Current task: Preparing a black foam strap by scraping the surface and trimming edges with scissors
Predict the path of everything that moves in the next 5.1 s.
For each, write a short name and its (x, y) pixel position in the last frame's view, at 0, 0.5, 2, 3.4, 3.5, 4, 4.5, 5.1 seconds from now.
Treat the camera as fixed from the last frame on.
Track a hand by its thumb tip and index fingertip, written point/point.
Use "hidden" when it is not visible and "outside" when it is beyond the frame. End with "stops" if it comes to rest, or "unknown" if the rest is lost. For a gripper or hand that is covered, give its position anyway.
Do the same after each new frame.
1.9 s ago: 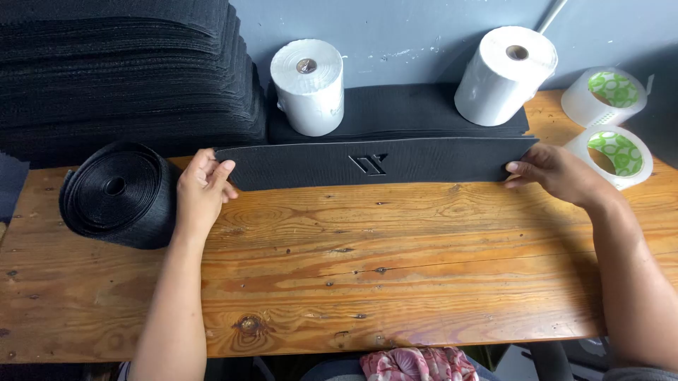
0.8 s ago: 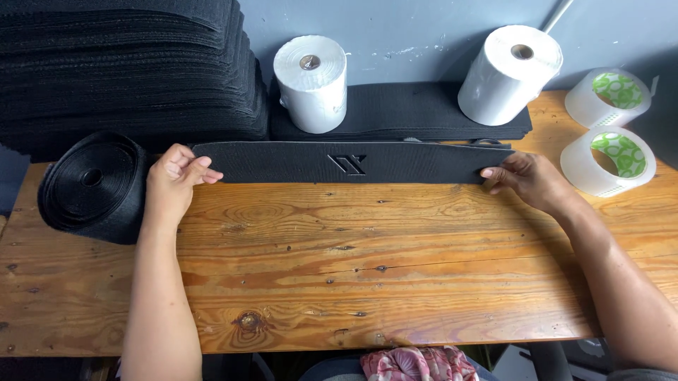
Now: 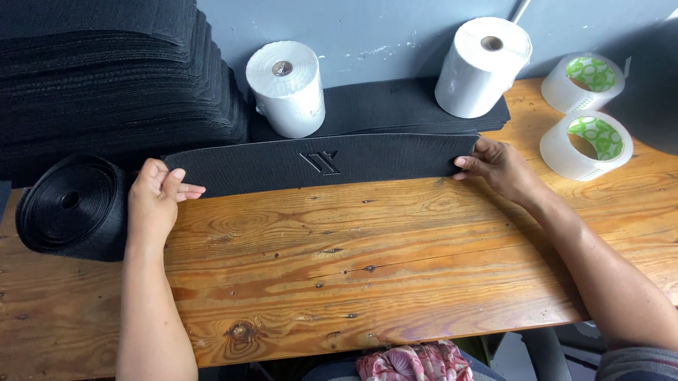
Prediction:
black foam strap with logo: (321, 161) (322, 162) (348, 161) (365, 161) (365, 161) (365, 161) (328, 166) (323, 164)
left hand: (178, 169)/(177, 174) (181, 169)/(180, 175) (202, 174)/(196, 181) (226, 179)/(214, 191) (228, 181)/(219, 191) (228, 180)/(218, 191) (186, 169)/(182, 176) (183, 167)/(180, 170)
right hand: (458, 160)/(450, 152) (461, 153)/(452, 148) (484, 136)/(485, 139) (500, 124)/(499, 132) (501, 124)/(500, 132) (502, 124)/(503, 133) (471, 147)/(481, 156) (467, 150)/(482, 153)

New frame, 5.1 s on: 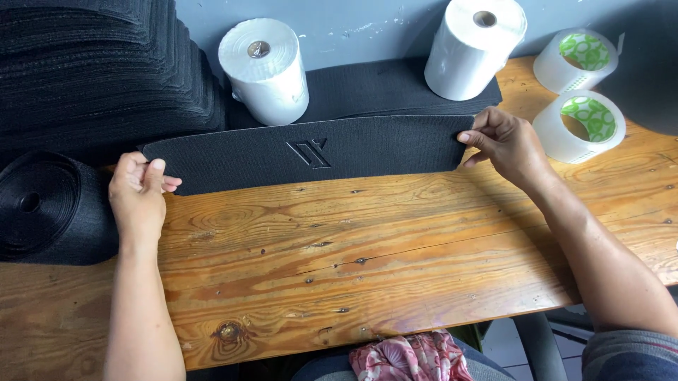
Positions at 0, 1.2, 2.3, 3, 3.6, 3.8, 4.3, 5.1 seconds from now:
black foam strap with logo: (309, 153) (316, 148) (340, 149) (347, 152) (321, 170) (314, 174) (311, 175) (329, 152)
left hand: (157, 161)/(154, 164) (158, 158)/(154, 161) (185, 166)/(179, 172) (200, 176)/(195, 182) (182, 181)/(174, 188) (176, 181)/(169, 188) (173, 182)/(167, 188) (175, 162)/(164, 164)
right hand: (460, 135)/(474, 138) (471, 125)/(482, 125) (483, 117)/(498, 118) (489, 113)/(505, 116) (464, 143)/(478, 144) (457, 147)/(469, 150) (455, 151)/(468, 152) (481, 134)/(493, 132)

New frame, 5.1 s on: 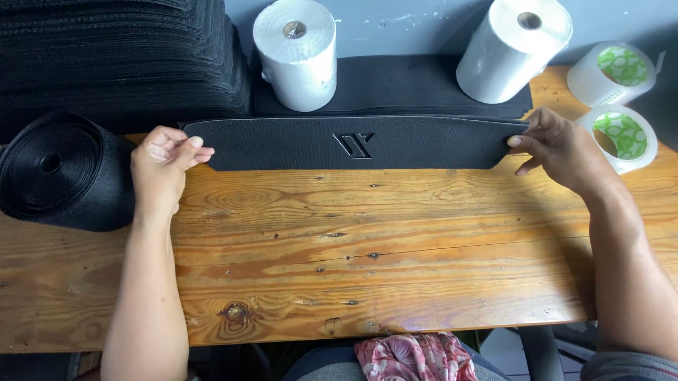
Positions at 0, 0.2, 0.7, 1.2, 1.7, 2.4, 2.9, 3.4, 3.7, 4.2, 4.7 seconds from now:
black foam strap with logo: (355, 144) (358, 144) (360, 150) (370, 169) (386, 158) (329, 205) (308, 207) (279, 210) stops
left hand: (198, 138)/(187, 139) (199, 139)/(186, 139) (201, 146)/(193, 146) (220, 172)/(213, 173) (228, 168)/(218, 170) (182, 223)/(171, 223) (373, 168)/(372, 136) (398, 169)/(376, 174) (398, 170)/(378, 174) (389, 156)/(364, 162) (390, 156)/(366, 162)
right hand: (511, 140)/(524, 140) (513, 139)/(528, 139) (517, 141)/(533, 142) (517, 150)/(524, 151) (531, 133)/(535, 137) (468, 172)/(479, 174) (447, 178)/(444, 174) (423, 183)/(421, 180) (421, 183)/(419, 179) (433, 171)/(428, 190) (420, 188)/(421, 187)

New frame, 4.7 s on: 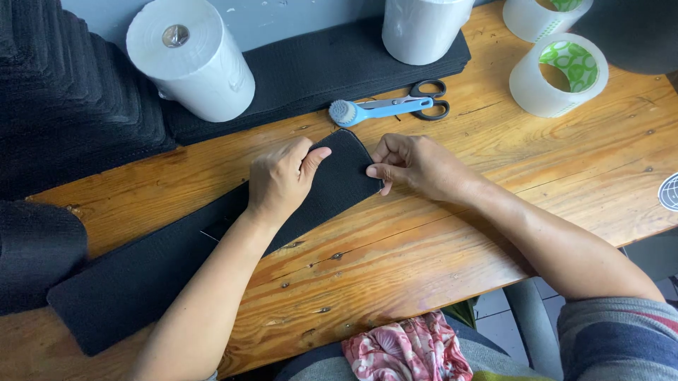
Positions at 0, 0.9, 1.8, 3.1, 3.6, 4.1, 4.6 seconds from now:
black foam strap with logo: (219, 235) (223, 235) (224, 234) (342, 136) (348, 131) (345, 129) (342, 133)
left hand: (329, 149)/(307, 160) (330, 148)/(309, 166) (336, 152)/(312, 164) (189, 190)/(177, 180) (175, 185)/(165, 189) (173, 183)/(166, 189) (168, 184)/(164, 187)
right hand: (371, 174)/(372, 173) (377, 153)/(374, 168) (362, 168)/(374, 170) (490, 79)/(485, 77) (492, 78)/(486, 79) (489, 76)/(483, 73) (486, 81)/(483, 82)

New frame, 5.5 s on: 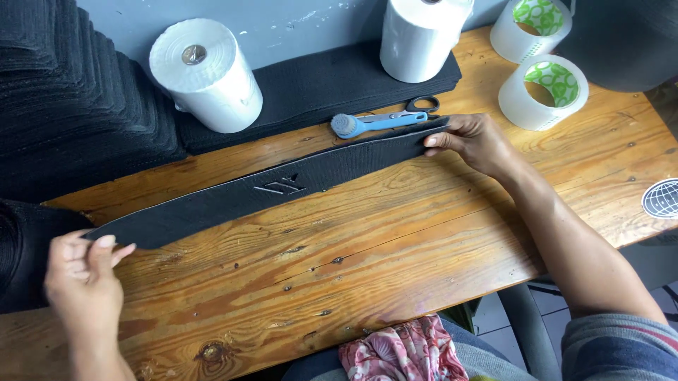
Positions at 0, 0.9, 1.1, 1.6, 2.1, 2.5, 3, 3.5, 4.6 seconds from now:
black foam strap with logo: (280, 186) (279, 225) (272, 232) (252, 269) (215, 257) (212, 252) (211, 253) (210, 252) (204, 249)
left hand: (102, 239)/(93, 235) (127, 281)/(121, 295) (135, 264)/(93, 252) (344, 167)/(341, 169) (329, 165)/(317, 175) (317, 157)/(306, 176) (315, 159)/(302, 179) (317, 175)/(325, 164) (316, 169)/(317, 159)
right hand: (429, 141)/(426, 141) (406, 172)/(412, 182) (399, 178)/(407, 188) (353, 198)/(375, 205) (338, 191)/(362, 197) (340, 192)/(357, 202) (343, 188)/(358, 198) (344, 187)/(359, 197) (344, 190)/(343, 196)

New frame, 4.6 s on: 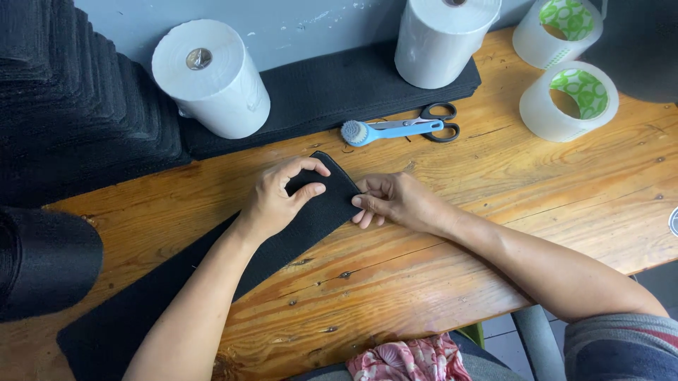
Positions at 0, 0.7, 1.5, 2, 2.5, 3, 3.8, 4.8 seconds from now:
small blue brush: (390, 130) (390, 130) (382, 134) (387, 141) (466, 141) (409, 118) (433, 137) (434, 146)
black-handled scissors: (421, 122) (421, 122) (421, 122) (421, 122) (421, 122) (421, 122) (418, 136) (433, 148)
right hand: (353, 203)/(353, 208) (357, 199)/(357, 209) (392, 142)/(397, 130) (405, 137)/(402, 129) (483, 132)/(479, 129) (431, 129)/(426, 113) (437, 140)/(438, 115) (424, 187)/(432, 125)

